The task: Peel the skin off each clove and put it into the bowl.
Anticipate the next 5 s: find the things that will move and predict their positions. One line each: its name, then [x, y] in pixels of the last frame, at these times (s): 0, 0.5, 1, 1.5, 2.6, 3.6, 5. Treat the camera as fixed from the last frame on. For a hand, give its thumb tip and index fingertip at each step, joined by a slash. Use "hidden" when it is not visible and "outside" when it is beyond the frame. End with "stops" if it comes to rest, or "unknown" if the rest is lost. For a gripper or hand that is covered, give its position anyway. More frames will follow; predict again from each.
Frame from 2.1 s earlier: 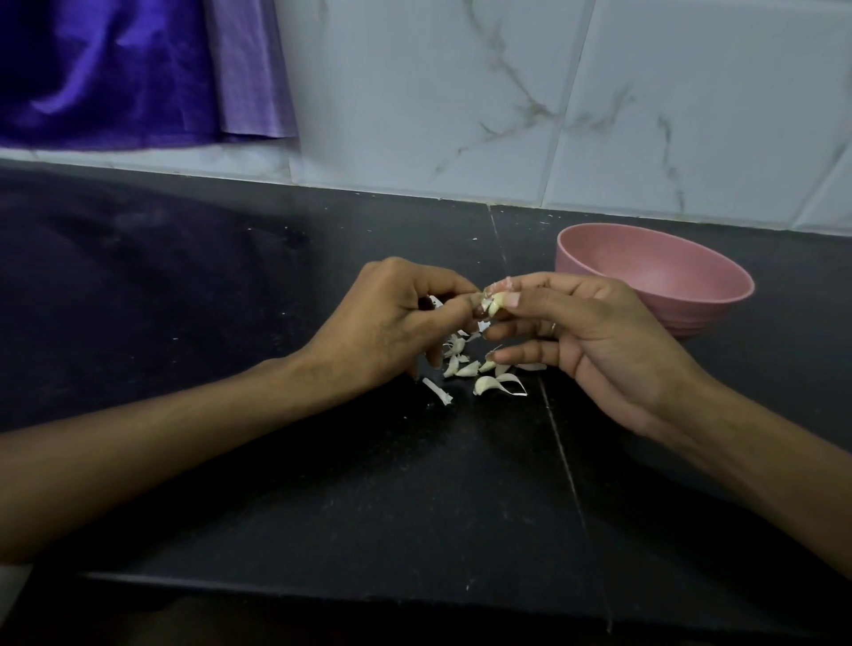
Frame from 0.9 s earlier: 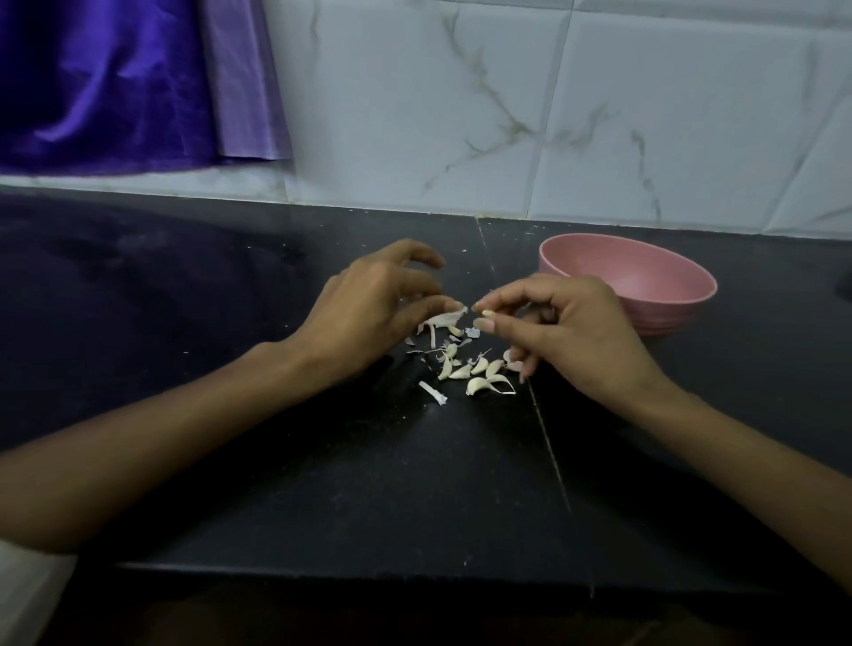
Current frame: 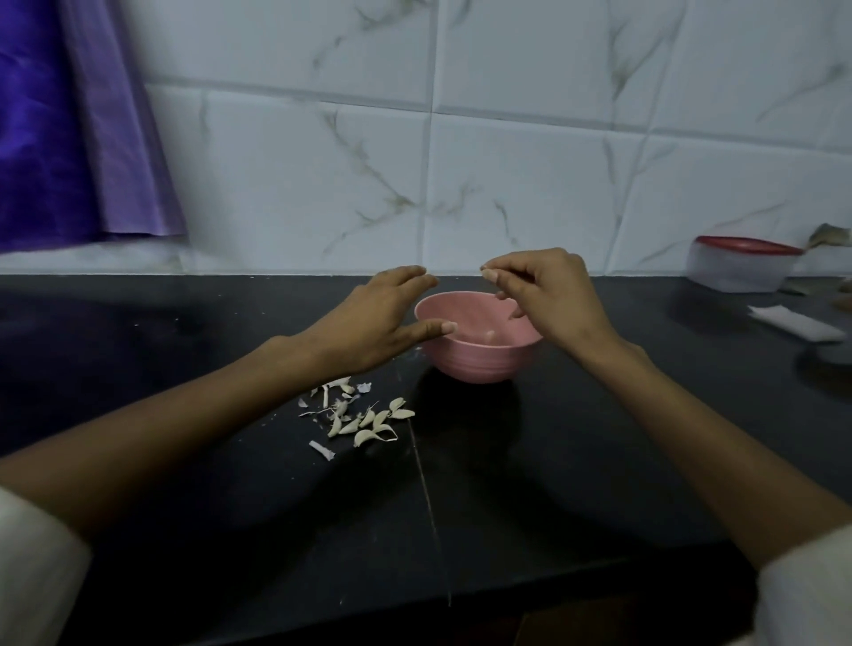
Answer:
garlic clove: [402, 414] [402, 414] [401, 410] [362, 376] [345, 381] [339, 380] [350, 373]
left hand: [452, 325]/[438, 276] [353, 379]/[353, 378] [341, 386]/[356, 379] [352, 380]/[353, 358] [339, 374]/[338, 343] [338, 361]/[313, 347] [348, 364]/[307, 352]
right hand: [490, 270]/[482, 269] [412, 376]/[405, 371] [402, 411]/[390, 403] [368, 378]/[360, 373] [347, 386]/[344, 383] [342, 392]/[341, 387] [342, 376]/[350, 382]

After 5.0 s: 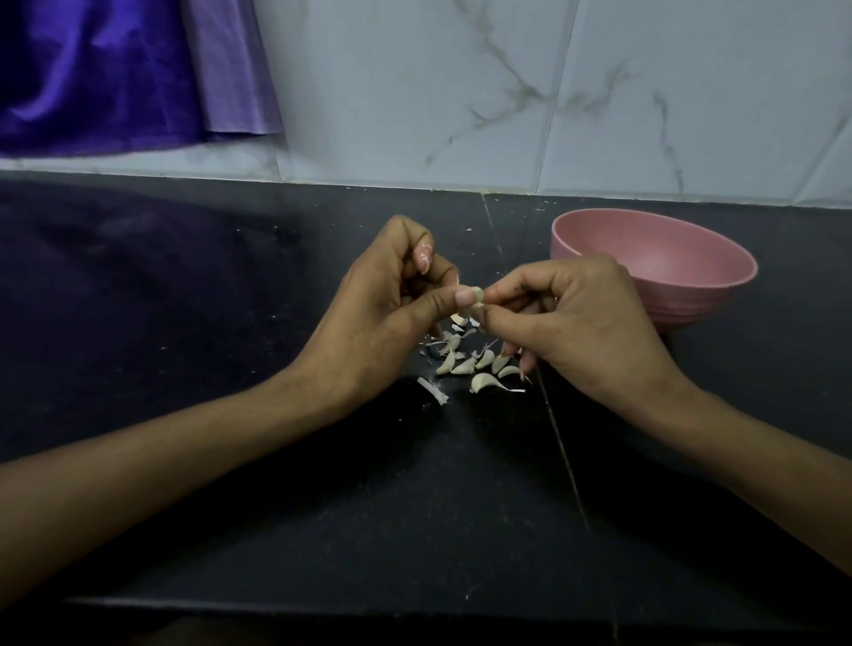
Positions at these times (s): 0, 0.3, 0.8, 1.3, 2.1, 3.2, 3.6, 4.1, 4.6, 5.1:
left hand: [475, 290]/[424, 269] [469, 280]/[421, 265] [458, 281]/[462, 277] [466, 292]/[474, 285] [471, 308]/[476, 309] [472, 307]/[482, 305] [472, 305]/[476, 306] [459, 296]/[472, 305] [462, 293]/[470, 302] [453, 289]/[463, 301]
right hand: [464, 305]/[473, 313] [474, 311]/[472, 312] [475, 308]/[474, 305] [481, 305]/[479, 303] [488, 304]/[479, 312] [489, 300]/[481, 306] [491, 297]/[479, 299] [494, 290]/[477, 286] [491, 299]/[478, 294] [494, 307]/[478, 292]

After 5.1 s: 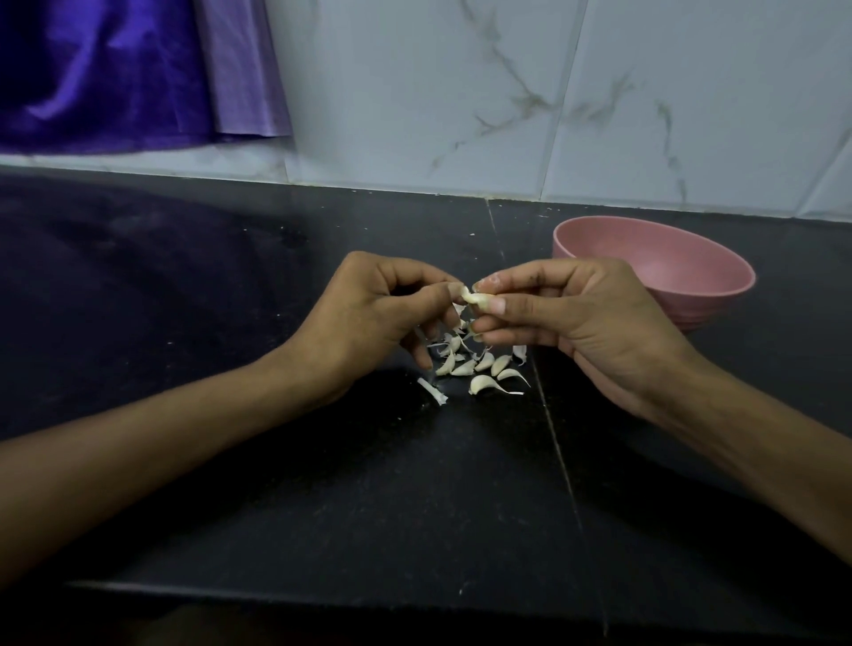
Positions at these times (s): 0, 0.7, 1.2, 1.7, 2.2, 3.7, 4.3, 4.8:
left hand: [455, 291]/[464, 304] [453, 294]/[461, 297] [452, 299]/[458, 300] [479, 316]/[441, 327] [476, 313]/[474, 307] [468, 311]/[471, 318] [457, 296]/[465, 309] [470, 299]/[470, 306]

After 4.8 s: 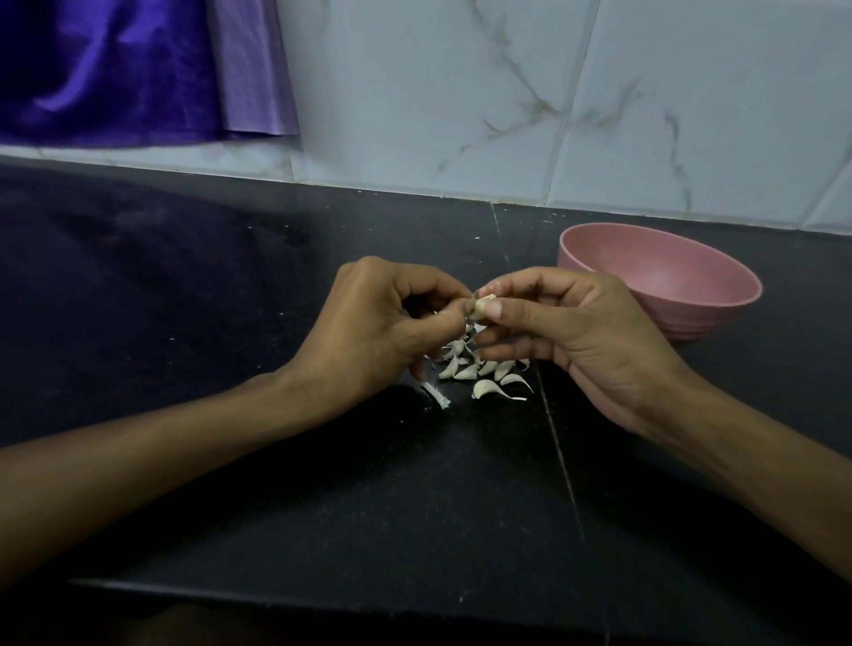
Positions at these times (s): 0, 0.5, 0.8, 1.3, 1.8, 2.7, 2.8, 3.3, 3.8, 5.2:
left hand: [476, 302]/[475, 310] [476, 299]/[473, 310] [483, 302]/[479, 310] [466, 292]/[470, 302] [456, 294]/[461, 295] [469, 300]/[482, 275] [476, 310]/[479, 294] [467, 313]/[463, 305] [480, 310]/[467, 304] [484, 321]/[480, 315]
right hand: [490, 313]/[479, 304] [489, 312]/[474, 301] [486, 314]/[480, 305] [487, 316]/[477, 292] [500, 312]/[486, 292] [498, 315]/[489, 260] [491, 316]/[486, 262] [486, 317]/[475, 269] [487, 326]/[474, 284] [490, 310]/[478, 301]

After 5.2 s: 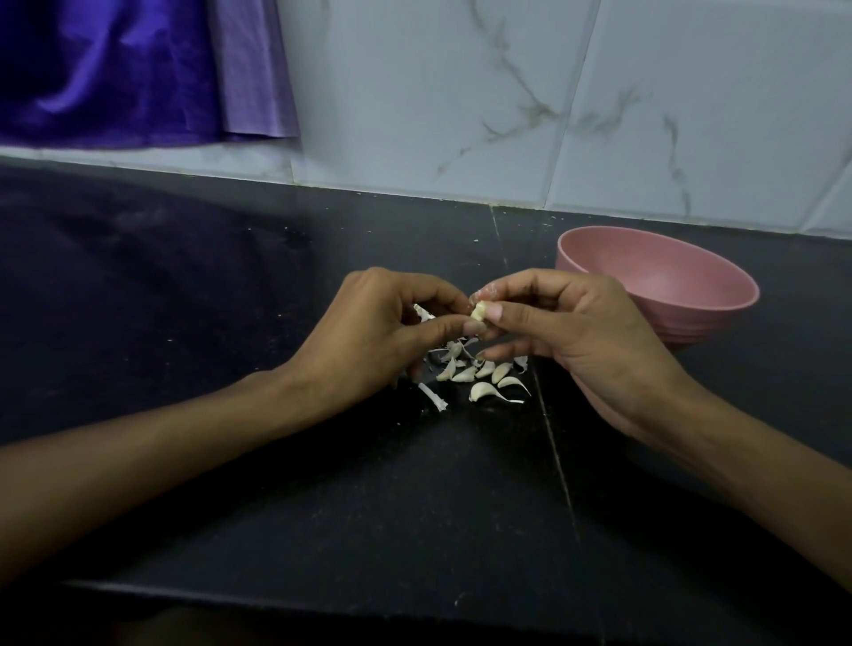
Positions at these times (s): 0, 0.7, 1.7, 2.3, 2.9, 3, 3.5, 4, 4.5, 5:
left hand: [481, 325]/[477, 319] [481, 314]/[466, 316] [455, 294]/[456, 306] [476, 293]/[430, 320] [483, 316]/[473, 300] [483, 319]/[470, 306] [475, 311]/[461, 304] [473, 310]/[458, 314] [474, 298]/[454, 290] [469, 302]/[446, 263]

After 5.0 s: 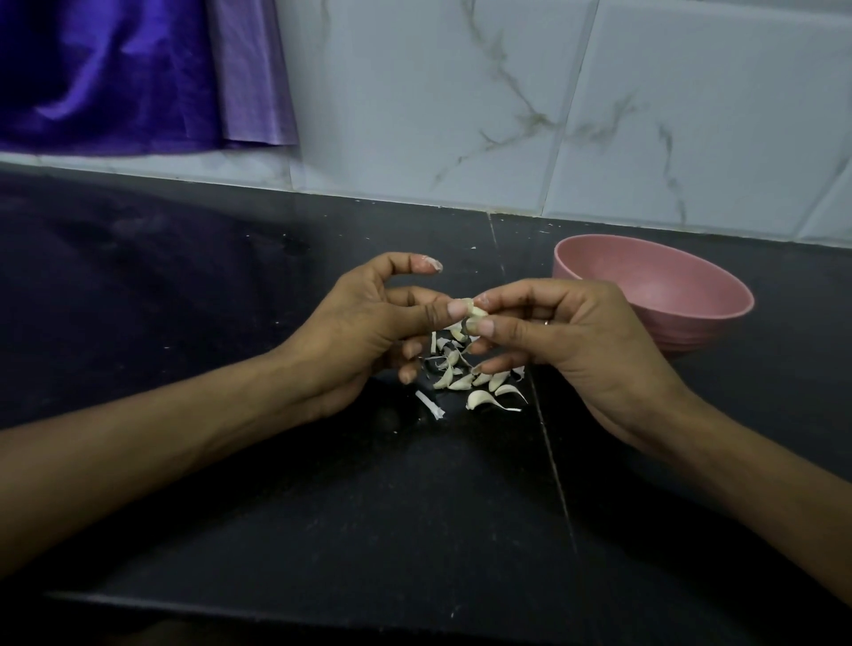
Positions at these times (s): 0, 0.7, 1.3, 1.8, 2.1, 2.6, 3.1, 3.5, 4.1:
garlic clove: [475, 313] [471, 327] [470, 341] [481, 319] [475, 326] [475, 329] [477, 331] [479, 321] [481, 324]
left hand: [466, 310]/[443, 271] [465, 325]/[424, 290] [460, 338]/[432, 308] [465, 311]/[454, 281] [473, 328]/[452, 289] [472, 326]/[441, 282] [474, 321]/[426, 284] [468, 310]/[451, 296] [469, 322]/[468, 324]
right hand: [481, 332]/[469, 312] [473, 343]/[468, 324] [471, 354]/[465, 340] [481, 331]/[481, 319] [470, 335]/[473, 327] [469, 337]/[471, 329] [468, 341]/[471, 337] [481, 332]/[476, 320] [484, 330]/[476, 313]

